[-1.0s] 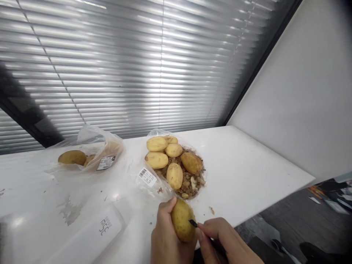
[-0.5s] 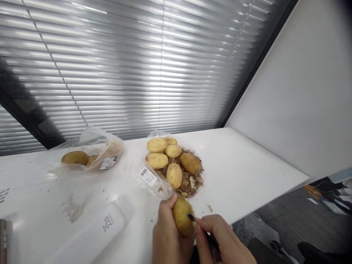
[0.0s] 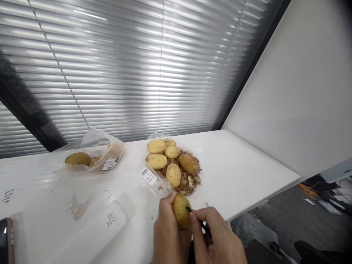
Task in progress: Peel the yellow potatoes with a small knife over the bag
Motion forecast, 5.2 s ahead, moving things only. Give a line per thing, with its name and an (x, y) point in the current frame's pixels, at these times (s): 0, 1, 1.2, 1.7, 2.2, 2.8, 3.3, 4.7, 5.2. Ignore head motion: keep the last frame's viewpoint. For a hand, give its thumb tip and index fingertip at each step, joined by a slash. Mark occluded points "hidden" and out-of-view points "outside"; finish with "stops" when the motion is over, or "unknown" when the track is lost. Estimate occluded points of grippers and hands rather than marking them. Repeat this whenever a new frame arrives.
small black knife: (200, 222) (202, 223) (204, 223) (201, 220) (203, 215) (204, 221) (203, 218) (216, 219) (207, 195)
right hand: (196, 214)/(191, 222) (195, 216)/(191, 221) (197, 217)/(193, 221) (195, 214)/(191, 218) (197, 204)/(193, 212) (196, 213)/(193, 220) (196, 212)/(192, 219) (205, 212)/(201, 219) (197, 188)/(193, 192)

